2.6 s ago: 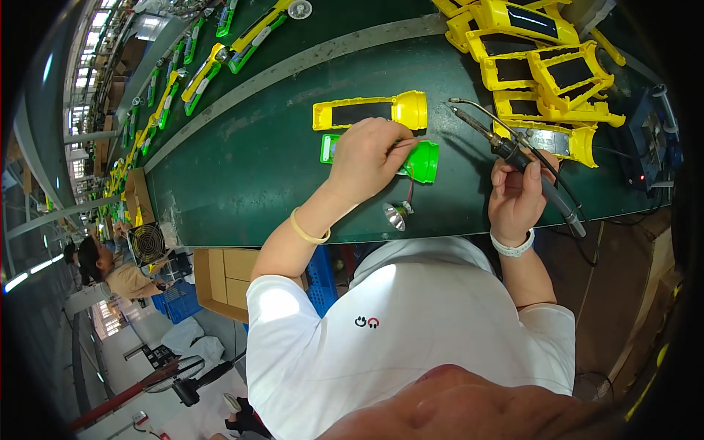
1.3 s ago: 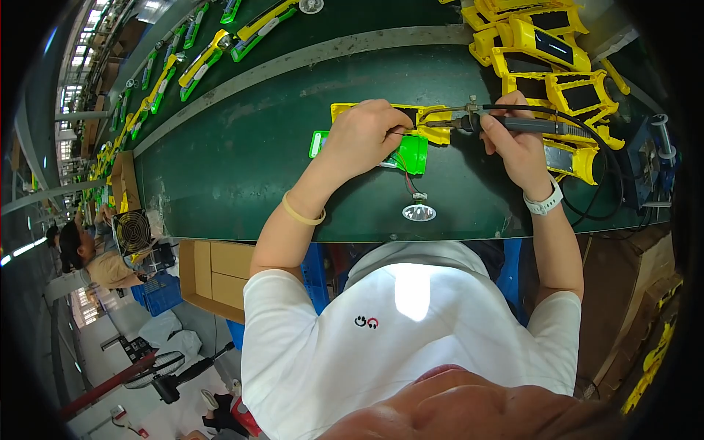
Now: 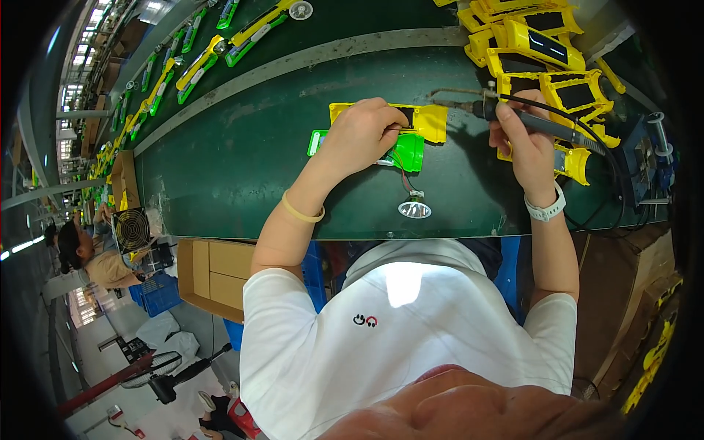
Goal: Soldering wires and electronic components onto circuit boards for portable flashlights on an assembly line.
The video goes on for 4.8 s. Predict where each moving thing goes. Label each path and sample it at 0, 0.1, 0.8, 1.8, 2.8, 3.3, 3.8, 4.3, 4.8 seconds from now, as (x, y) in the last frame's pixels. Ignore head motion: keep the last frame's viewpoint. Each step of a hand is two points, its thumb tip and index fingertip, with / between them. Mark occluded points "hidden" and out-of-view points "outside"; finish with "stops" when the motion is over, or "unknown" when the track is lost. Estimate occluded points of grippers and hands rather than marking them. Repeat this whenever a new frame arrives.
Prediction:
soldering iron: (517, 118) (511, 112) (493, 116) (448, 127) (449, 129) (635, 160) (640, 150) (591, 210) (478, 147)
yellow flashlight shell: (392, 119) (392, 119) (402, 128) (361, 121) (360, 124) (379, 129) (385, 133) (339, 71) outside
green flashlight body with circuit board: (380, 151) (380, 151) (387, 161) (353, 156) (353, 156) (353, 156) (353, 156) (341, 90) (299, 16)
yellow flashlight shell: (553, 161) (553, 161) (553, 161) (553, 161) (553, 161) (553, 161) (553, 161) (513, 159) (396, 124)
left hand: (394, 131)/(403, 124) (396, 131)/(404, 125) (391, 140)/(397, 125) (350, 122)/(351, 118) (343, 122)/(346, 118) (328, 125)/(330, 122) (339, 112)/(344, 101) (324, 106)/(311, 78) outside
right hand: (498, 111)/(507, 106) (496, 105)/(503, 96) (469, 103)/(473, 93) (427, 127)/(443, 117) (431, 127)/(446, 119) (633, 150)/(637, 137) (635, 143)/(644, 128) (591, 238)/(589, 195) (468, 156)/(471, 138)

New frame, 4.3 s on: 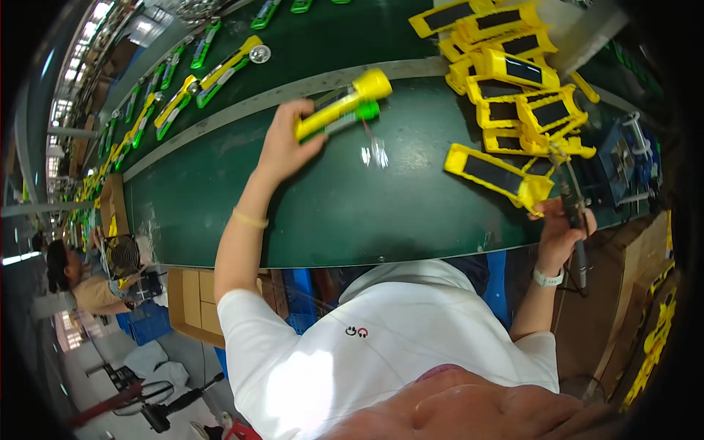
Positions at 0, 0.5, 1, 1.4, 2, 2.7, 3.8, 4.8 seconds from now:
soldering iron: (572, 211) (466, 168) (474, 166) (485, 162) (514, 206) (487, 217) (488, 214) (484, 222)
yellow flashlight shell: (343, 103) (296, 46) stops
green flashlight body with circuit board: (341, 121) (262, 58) stops
yellow flashlight shell: (497, 176) (390, 153) (387, 151) (386, 155) (393, 155) stops
green flashlight body with circuit board: hidden (268, 3) (297, 15) (381, 192) (390, 193) (397, 189) stops
left hand: (320, 136)/(309, 109) (303, 11)/(287, 14) (290, 43)/(279, 26) (338, 200)/(335, 170) (361, 203)/(362, 183) (387, 202)/(389, 193) (389, 191)/(383, 177) (384, 205)/(400, 199)
right hand: (575, 236)/(569, 199) (457, 177)/(458, 161) (464, 165)/(462, 152) (482, 152)/(477, 140) (514, 204)/(517, 186) (470, 213)/(485, 204) (479, 211)/(489, 202) (464, 219)/(478, 211)

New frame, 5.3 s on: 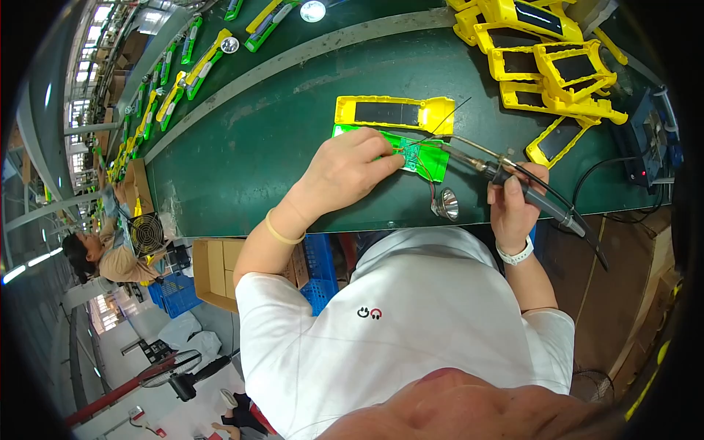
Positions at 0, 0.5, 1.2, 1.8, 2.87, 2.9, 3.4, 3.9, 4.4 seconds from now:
soldering iron: (517, 189) (549, 189) (514, 138) (505, 140) (509, 127) (509, 129) (515, 121) (451, 137) (443, 139)
yellow flashlight shell: (394, 113) (394, 113) (396, 119) (397, 123) (408, 131) (409, 133) (403, 136) (383, 127) (380, 133)
green flashlight body with circuit board: (396, 152) (393, 151) (368, 148) (367, 151) (369, 161) (369, 162) (350, 173) stops
left hand: (386, 167)/(398, 161) (431, 140)/(427, 125) (405, 128)/(404, 124) (407, 128)/(406, 125) (422, 146)/(417, 139) (421, 147)/(417, 138) (366, 128)/(365, 117) (353, 128)/(355, 125) (351, 132)/(354, 129)
right hand: (509, 180)/(519, 170) (555, 186)/(553, 171) (492, 134)/(507, 127) (483, 139)/(496, 130) (493, 118)/(493, 113) (493, 118)/(493, 113) (500, 119)/(510, 106) (428, 135)/(446, 125) (421, 140)/(439, 128)

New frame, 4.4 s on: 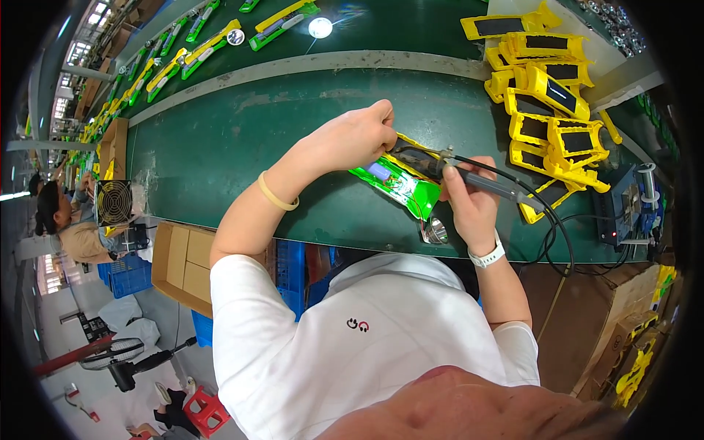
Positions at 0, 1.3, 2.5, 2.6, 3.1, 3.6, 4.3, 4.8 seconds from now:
soldering iron: (466, 177) (495, 201) (519, 211) (520, 208) (532, 198) (536, 202) (492, 160) (516, 155)
yellow flashlight shell: (411, 157) (415, 163) (336, 3) stops
yellow flashlight shell: (548, 197) (548, 197) (464, 174) (464, 177) (473, 173) (464, 159) (436, 157) (428, 146)
green flashlight body with circuit board: outside outside outside outside outside (445, 219) (418, 218) (412, 194)
left hand: (381, 150)/(385, 148) (373, 140)/(381, 129) outside outside (343, 24)/(343, 4) (415, 204)/(431, 176) (386, 208)/(403, 182) (378, 200)/(393, 163)
right hand: (449, 173)/(464, 167) (474, 197)/(485, 175) (514, 231)/(512, 210) (513, 229)/(515, 208) (525, 213)/(531, 190) (526, 205)/(534, 184) (473, 154)/(477, 135) (503, 146)/(509, 129)

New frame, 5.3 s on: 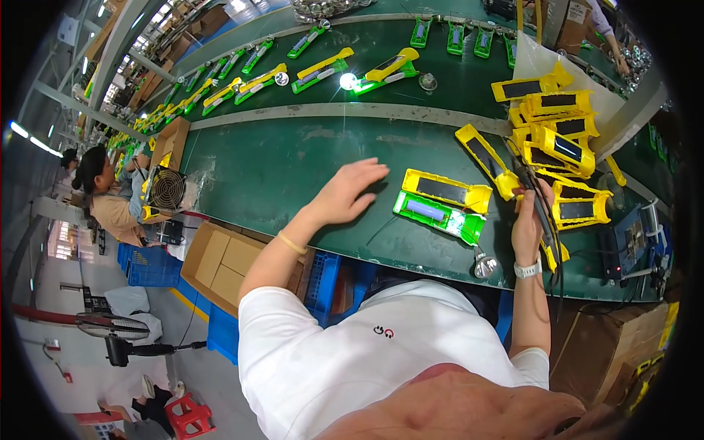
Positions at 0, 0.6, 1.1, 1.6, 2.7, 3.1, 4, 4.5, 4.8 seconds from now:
soldering iron: (537, 200) (541, 229) (524, 250) (513, 245) (515, 255) (511, 259) (536, 262) stops
green flashlight body with circuit board: (439, 217) (447, 209) (449, 211) (450, 211) (447, 205) (450, 206) (455, 209) (452, 208) (445, 202)
left hand: (376, 207)/(389, 178) (416, 205)/(428, 184) (443, 215)/(446, 210) (439, 213)/(442, 207) (428, 216)/(435, 210) (439, 217)/(449, 213) (459, 212)/(463, 191) (466, 198)/(469, 184) (460, 194)/(467, 191)
right hand: (527, 191)/(534, 179) (542, 220)/(542, 213) (514, 241)/(525, 238) (495, 239)/(507, 236) (509, 251)/(517, 248) (500, 251)/(511, 250) (537, 256)/(539, 250) (547, 259)/(545, 251) (543, 257)/(542, 250)

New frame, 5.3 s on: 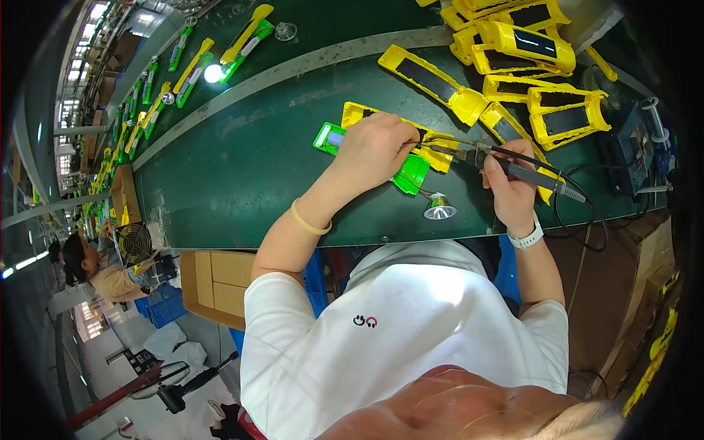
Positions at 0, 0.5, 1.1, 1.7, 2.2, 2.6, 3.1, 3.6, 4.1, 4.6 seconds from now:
soldering iron: (506, 168) (527, 164) (517, 160) (513, 158) (473, 158) (464, 158) (464, 153) (467, 153) (534, 157) (499, 132)
yellow flashlight shell: (403, 132) (407, 132) (421, 150) (419, 154) (406, 142) (405, 144) (405, 144) (405, 143) (415, 149) (413, 147)
green flashlight body with circuit board: (374, 159) (373, 155) (389, 175) (381, 179) stops
left hand: (410, 144)/(410, 139) (409, 140)/(408, 137) (431, 162)/(429, 159) (385, 154)/(386, 139) (367, 138)/(371, 133) (366, 138)/(370, 136) (366, 140)/(371, 138) (367, 140)/(371, 138) (366, 140)/(370, 139) (379, 122)/(384, 112)
right hand: (485, 163)/(499, 156) (503, 155)/(513, 144) (491, 147)/(499, 135) (492, 151)/(504, 138) (447, 155)/(464, 144) (440, 157)/(456, 146) (437, 152)/(453, 142) (439, 151)/(454, 141) (530, 150)/(532, 132) (488, 120)/(487, 107)

